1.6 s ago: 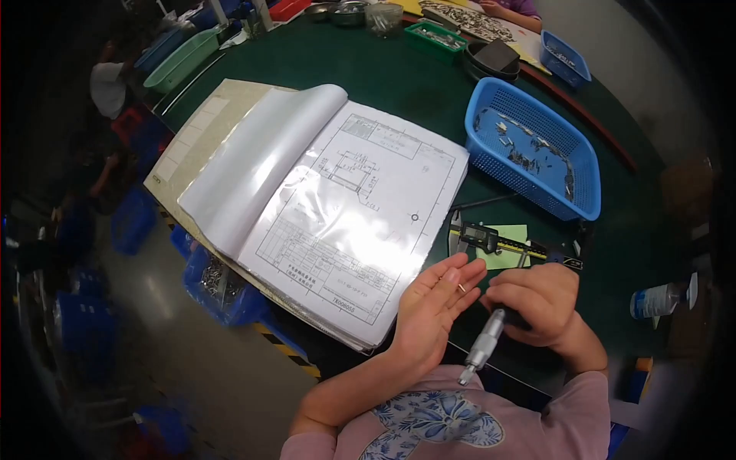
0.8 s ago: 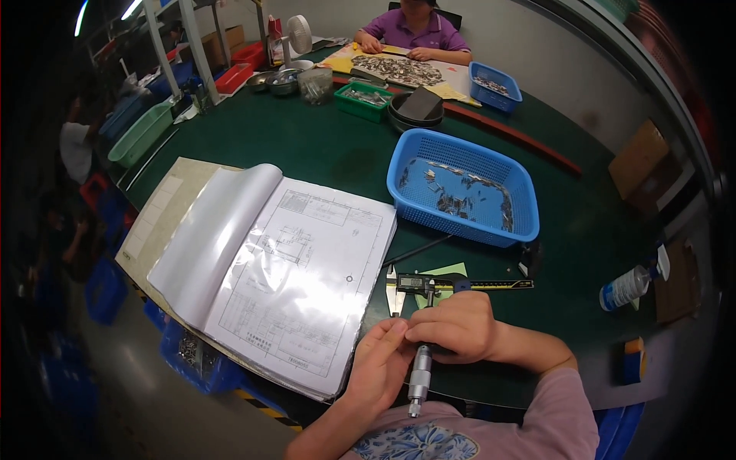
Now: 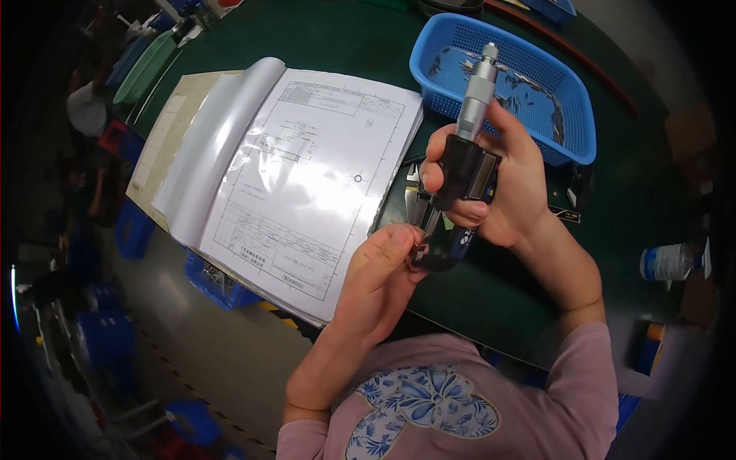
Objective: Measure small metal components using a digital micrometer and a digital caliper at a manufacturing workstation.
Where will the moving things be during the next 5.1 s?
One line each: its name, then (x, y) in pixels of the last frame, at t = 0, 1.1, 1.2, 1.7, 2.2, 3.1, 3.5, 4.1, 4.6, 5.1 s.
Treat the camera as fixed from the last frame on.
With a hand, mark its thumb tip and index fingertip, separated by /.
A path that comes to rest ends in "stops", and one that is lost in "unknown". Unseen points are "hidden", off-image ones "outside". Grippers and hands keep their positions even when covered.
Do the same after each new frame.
black and blue digital micrometer: (466, 170) (449, 182) (448, 180) (445, 180) (451, 185) (449, 184) (441, 195) (438, 199) (439, 201) (439, 194)
small metal pins: (417, 250) (413, 266) (412, 266) (397, 255) (411, 265) (411, 268) (410, 278) (407, 282) (408, 285) (395, 268)
left hand: (402, 230)/(420, 237) (400, 243)/(415, 256) (395, 243)/(417, 254) (383, 240)/(405, 239) (398, 247)/(417, 247) (396, 265)/(405, 251) (402, 276)/(402, 261) (401, 276)/(397, 263) (402, 275)/(399, 265) (377, 259)/(400, 253)
right hand: (489, 100)/(437, 150) (470, 104)/(413, 170) (467, 106)/(412, 170) (464, 109)/(410, 167) (478, 116)/(422, 171) (461, 128)/(415, 168) (450, 134)/(404, 181) (452, 133)/(399, 186) (450, 127)/(401, 193) (451, 122)/(402, 185)

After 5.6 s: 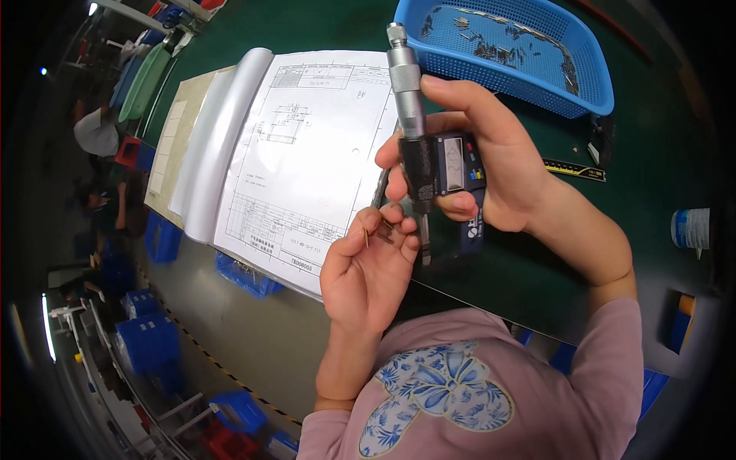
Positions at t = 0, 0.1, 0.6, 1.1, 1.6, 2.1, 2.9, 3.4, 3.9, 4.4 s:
black and blue digital micrometer: (437, 164) (437, 161) (433, 211) (435, 206) (451, 163) (450, 156) (446, 168) (441, 167) (439, 168) (432, 167)
small metal pins: (369, 237) (371, 233) (389, 237) (407, 241) (427, 245) (427, 254) (429, 262) (419, 258) (410, 250) (410, 252)
left hand: (351, 229)/(371, 222) (341, 224)/(372, 197) (350, 221)/(405, 180) (386, 218)/(413, 188) (399, 229)/(419, 232) (410, 238)/(423, 244) (415, 241)/(432, 250) (406, 243)/(428, 245) (393, 236)/(422, 221) (393, 233)/(411, 238)
right hand: (432, 85)/(387, 157) (414, 191)/(408, 190) (422, 222)/(409, 208) (419, 212)/(406, 200) (466, 64)/(405, 152) (456, 72)/(404, 150) (442, 77)/(399, 166) (445, 75)/(397, 165) (439, 77)/(391, 161) (433, 81)/(388, 163)

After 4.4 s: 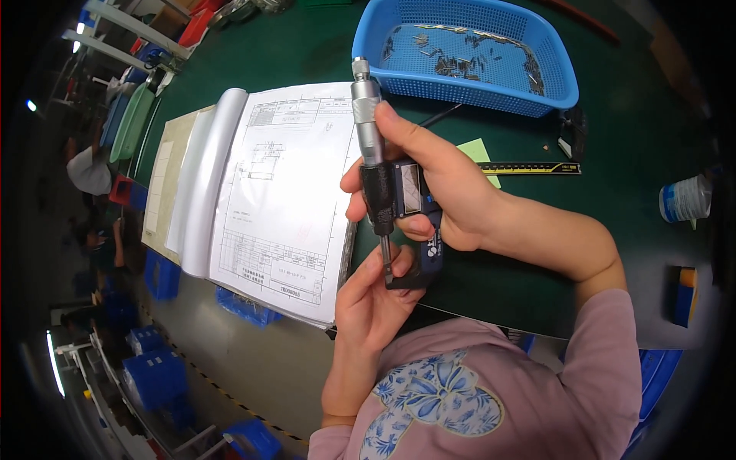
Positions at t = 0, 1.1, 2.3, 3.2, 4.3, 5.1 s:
black and blue digital micrometer: (393, 190) (397, 189) (398, 203) (395, 190) (393, 183) (433, 155)
small metal pins: (388, 270) (392, 273) (402, 290) (385, 265) (391, 258) hidden
left hand: (370, 253)/(387, 257) (377, 272)/(381, 243) (395, 283)/(388, 265) (371, 252)/(386, 260) (380, 242)/(396, 254) (380, 244)/(391, 256)
right hand: (385, 108)/(354, 190) (399, 113)/(360, 185) (387, 119)/(362, 207) (390, 108)/(355, 188) (397, 104)/(366, 183) (438, 83)/(390, 143)

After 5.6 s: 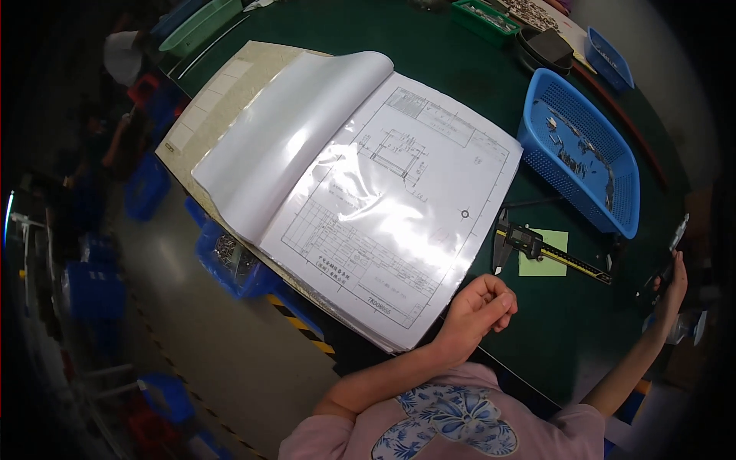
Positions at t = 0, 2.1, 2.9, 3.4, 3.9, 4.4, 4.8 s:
black and blue digital micrometer: (664, 279) hidden (635, 284) stops
grey digital micrometer: (613, 246) (626, 256) (582, 292) (555, 293) (548, 296) stops
small metal pins: hidden (501, 293) (507, 304) (506, 319) (504, 328) stops
left hand: (507, 296)/(504, 298) (498, 296)/(501, 286) (503, 305)/(503, 295) (503, 319)/(502, 306) (499, 328)/(502, 317) stops
right hand: (678, 253)/(668, 250) (624, 253)/(626, 242) (599, 261)/(562, 256) (575, 253)/(538, 273) (568, 250)/(530, 277) (563, 252)/(528, 276) (562, 253)/(525, 275)

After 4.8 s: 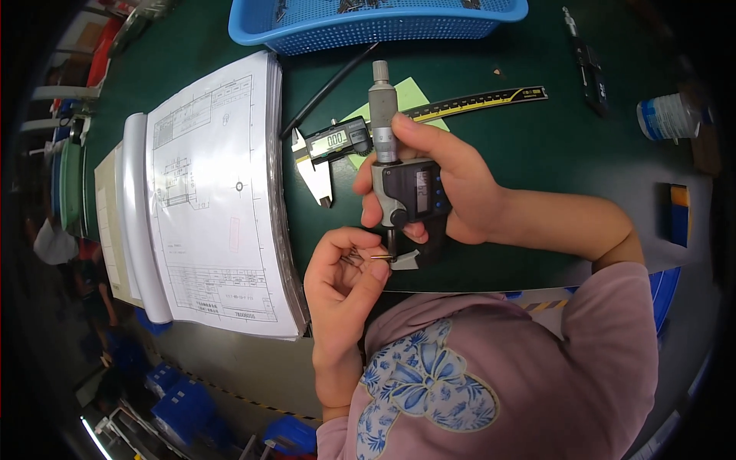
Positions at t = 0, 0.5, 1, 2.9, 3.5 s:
grey digital micrometer: (408, 191) (412, 187) (435, 183) (422, 182) (423, 192)
small metal pins: (382, 256) (381, 251) (408, 249) (392, 239) (393, 251)
left hand: (382, 262)/(373, 246) (371, 245)/(369, 235) (392, 247)/(392, 237) (384, 237)/(390, 234) (384, 247)/(388, 245)
right hand: (401, 114)/(364, 183) (422, 139)/(367, 170) (440, 136)/(401, 170) (422, 121)/(391, 172) (423, 132)/(391, 183)

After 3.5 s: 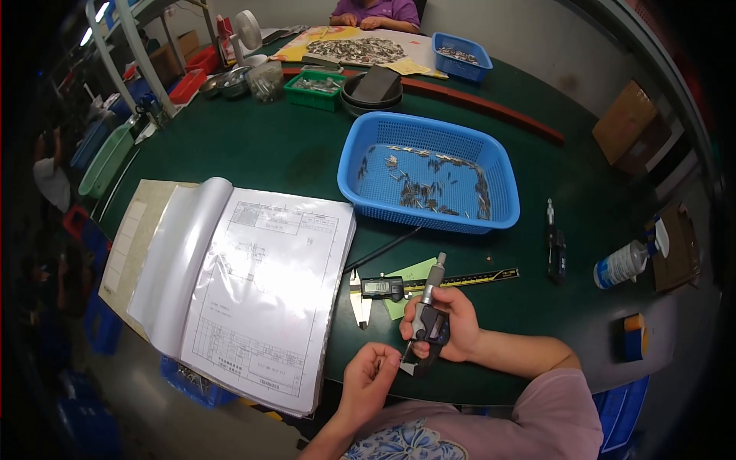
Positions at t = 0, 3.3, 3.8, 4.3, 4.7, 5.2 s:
grey digital micrometer: (430, 323) (441, 312) (440, 312) (441, 313) (440, 312) (429, 317)
left hand: (395, 355)/(397, 356) (410, 350)/(409, 352) (409, 350)/(407, 352) (409, 350)/(409, 352) (406, 352)/(407, 352) (397, 358)/(400, 358)
right hand: (438, 286)/(411, 314) (454, 261)/(425, 302) (453, 260)/(424, 301) (454, 260)/(425, 301) (453, 263)/(421, 302) (441, 266)/(404, 309)

